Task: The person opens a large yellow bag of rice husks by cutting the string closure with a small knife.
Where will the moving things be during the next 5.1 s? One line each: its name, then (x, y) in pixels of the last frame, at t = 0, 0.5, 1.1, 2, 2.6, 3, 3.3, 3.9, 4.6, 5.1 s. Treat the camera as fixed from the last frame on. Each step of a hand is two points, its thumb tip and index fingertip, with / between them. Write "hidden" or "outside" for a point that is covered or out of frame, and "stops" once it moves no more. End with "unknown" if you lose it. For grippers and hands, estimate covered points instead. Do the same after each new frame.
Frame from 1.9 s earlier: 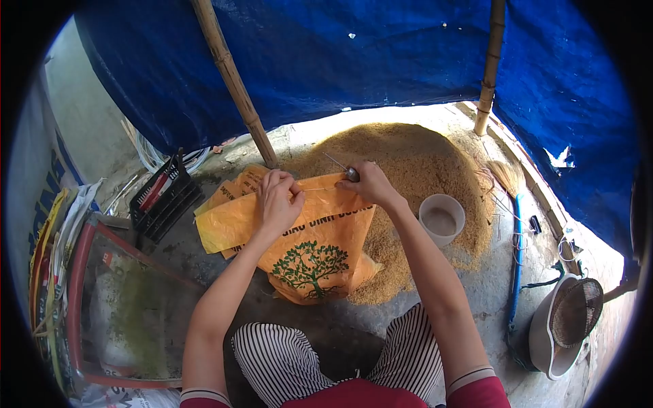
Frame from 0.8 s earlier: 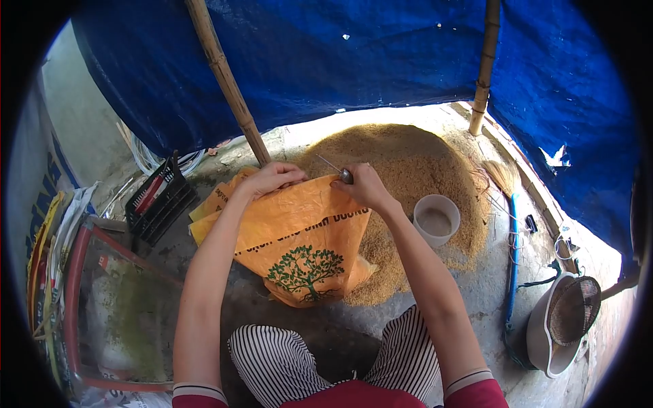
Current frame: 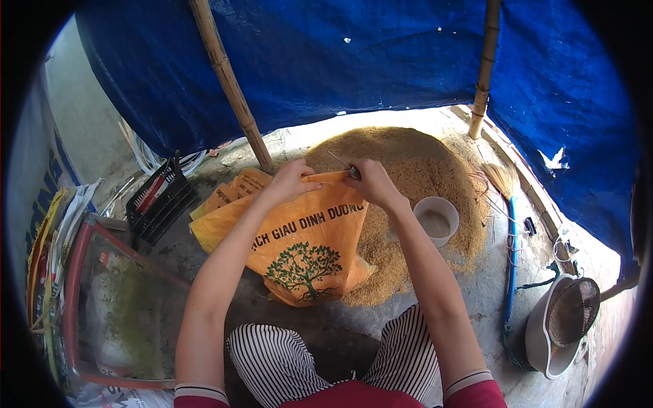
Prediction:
small knife: (350, 169) (368, 162) (369, 161) (372, 184) (373, 196) (379, 187) (382, 178) stops
left hand: (321, 184)/(313, 174) (304, 193)/(300, 187) (297, 194)/(291, 185) (308, 218)/(305, 213) (310, 240)/(307, 236) (296, 220)/(291, 218) (285, 193)/(276, 194) (282, 190)/(276, 188) (288, 196)/(281, 175) (317, 188)/(310, 181)
right hand: (348, 181)/(352, 173) (361, 173)/(367, 168) (363, 170)/(366, 167) (369, 191)/(370, 183) (371, 201)/(369, 190) (371, 195)/(371, 187) (371, 182)/(375, 181) stops

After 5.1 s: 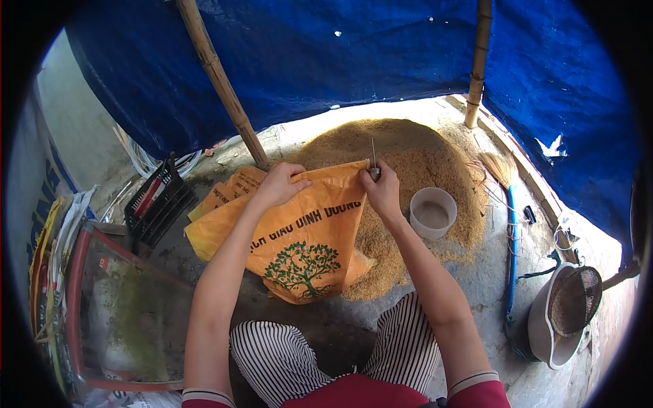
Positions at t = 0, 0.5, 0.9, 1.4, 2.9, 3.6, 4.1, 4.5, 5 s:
yellow woven sack with tree print: (299, 230) (297, 227) (292, 231) (286, 231) (285, 236) (290, 231) stops
small knife: (374, 168) (373, 157) (303, 213) (311, 196) (330, 183) (303, 207) (301, 206) (301, 205) (308, 212)
left hand: (310, 183)/(304, 177) (294, 186)/(292, 180) (281, 193)/(276, 184) (279, 193)/(275, 182) (280, 203)/(275, 191) (287, 185)/(283, 179) stops
right hand: (364, 172)/(368, 170) (365, 162)/(372, 151) (298, 222)/(302, 221) (308, 208)/(312, 186) (322, 188)/(326, 182) (302, 216)/(305, 207) (303, 214)/(300, 207) (300, 211)/(294, 206) (314, 209)/(296, 205)

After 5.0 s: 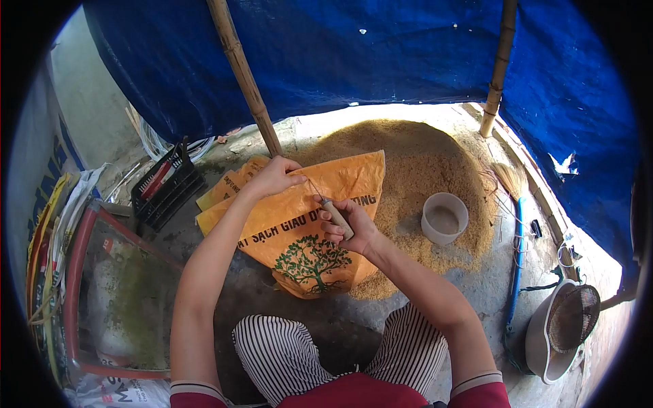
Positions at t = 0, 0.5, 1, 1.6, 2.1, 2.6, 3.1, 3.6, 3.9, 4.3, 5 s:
small knife: (329, 207) (318, 201) (321, 196) (319, 199) (319, 204) (329, 190) (322, 193) (327, 198) (329, 201) (326, 202) (330, 211)
left hand: (304, 179)/(302, 176) (306, 177)/(303, 172) (304, 180)/(309, 175) (302, 183)/(307, 177) (302, 189)/(309, 181) (318, 181)/(323, 176) (310, 181)/(313, 175) (318, 189)/(317, 182) (317, 191)/(319, 185) (311, 189)/(314, 183) (330, 176)/(338, 181)
right hand: (335, 204)/(317, 199) (319, 212)/(323, 199) (319, 202)/(316, 201) (320, 199)/(315, 204) (315, 207)/(323, 202) (320, 192)/(325, 198) (317, 197)/(323, 200) (325, 196)/(322, 205) (327, 206)/(336, 204) (323, 207)/(332, 206) (325, 217)/(335, 214)

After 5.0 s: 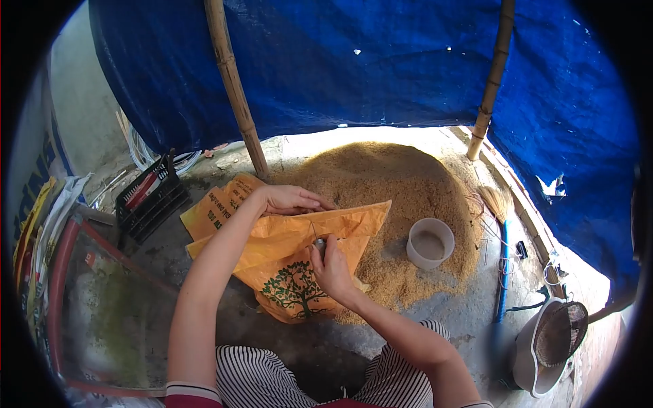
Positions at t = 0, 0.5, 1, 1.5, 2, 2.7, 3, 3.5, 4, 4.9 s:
small knife: (318, 241) (315, 243) (313, 242) (313, 242) (317, 242) (311, 243) (309, 242) (311, 241) (312, 240) (311, 223)
left hand: (319, 205)/(327, 210) (300, 207)/(301, 206) (293, 210)/(293, 206) (302, 210)/(302, 207) (311, 209)/(313, 204) (292, 215)/(288, 210) (290, 218)/(287, 215) (301, 197)/(300, 195) (290, 204)/(291, 202) (299, 208)/(291, 199)
right hand: (313, 247)/(323, 244) (311, 251)/(320, 246) (307, 248)/(317, 240) (308, 251)/(317, 242) (313, 250)/(320, 239) (303, 247)/(309, 245) (301, 246)/(303, 248) (305, 248)/(313, 242) (307, 246)/(314, 239) (318, 219)/(308, 226)

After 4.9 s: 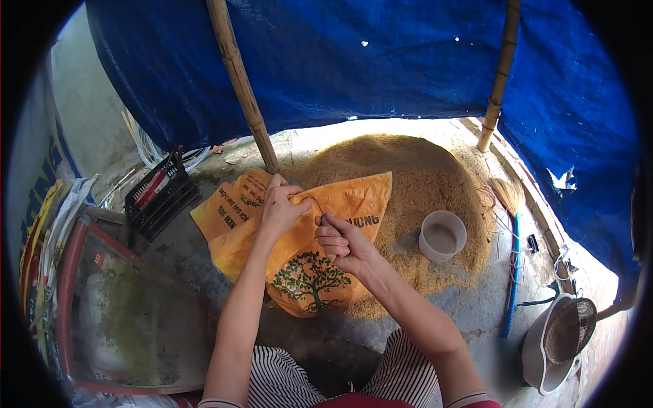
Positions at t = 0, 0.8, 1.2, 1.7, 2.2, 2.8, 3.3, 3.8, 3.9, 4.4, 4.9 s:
small knife: (322, 217) (327, 220) (322, 223) (327, 219) (326, 224) (330, 224) (335, 220) (341, 220) (348, 211) (340, 205) (337, 203)
left hand: (310, 202)/(302, 193) (311, 200)/(302, 194) (309, 197)/(299, 193) (309, 196)/(302, 191) (312, 191)/(305, 194) (309, 188)/(300, 194) (304, 186)/(299, 192) (299, 194)/(302, 194) (300, 197)/(304, 197) (311, 208)/(315, 203) (316, 206)/(315, 201)
right hand: (330, 214)/(320, 221) (321, 225)/(328, 225) (324, 219)/(319, 229) (332, 212)/(326, 216) (318, 233)/(325, 233) (327, 230)/(336, 225) (329, 226)/(333, 222) (335, 225)/(341, 219) (338, 220)/(347, 211) (326, 206)/(328, 211) (323, 206)/(322, 212)

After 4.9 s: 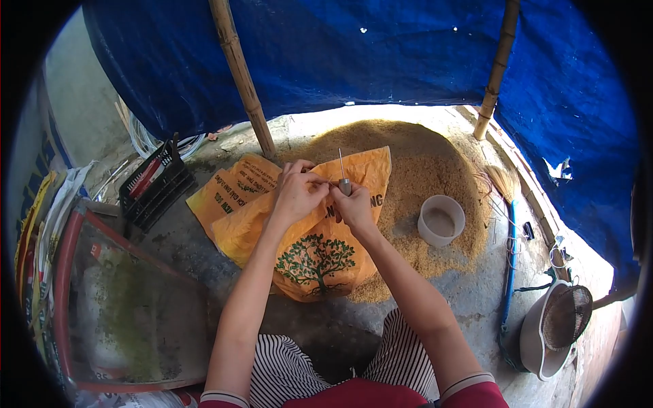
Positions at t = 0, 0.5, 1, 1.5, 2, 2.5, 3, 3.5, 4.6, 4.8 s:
small knife: (344, 183) (350, 181) (330, 191) (358, 186) (336, 200) (396, 165) (399, 163) (400, 161) (355, 167) (357, 168)
left hand: (323, 186)/(322, 181) (313, 180)/(312, 183) (304, 200)/(304, 198) (325, 166)/(328, 173) (271, 155)/(268, 162) (273, 135)/(275, 145) (295, 154)/(286, 150) (313, 185)/(308, 178) (253, 200)/(250, 186) (254, 200)/(252, 188)
right hand: (330, 186)/(328, 192) (339, 188)/(338, 188) (324, 195)/(325, 183) (342, 191)/(342, 194) (332, 208)/(329, 197) (382, 162)/(383, 157) (383, 161)/(384, 167) (384, 159)/(386, 166) (352, 172)/(356, 169) (352, 173)/(355, 168)

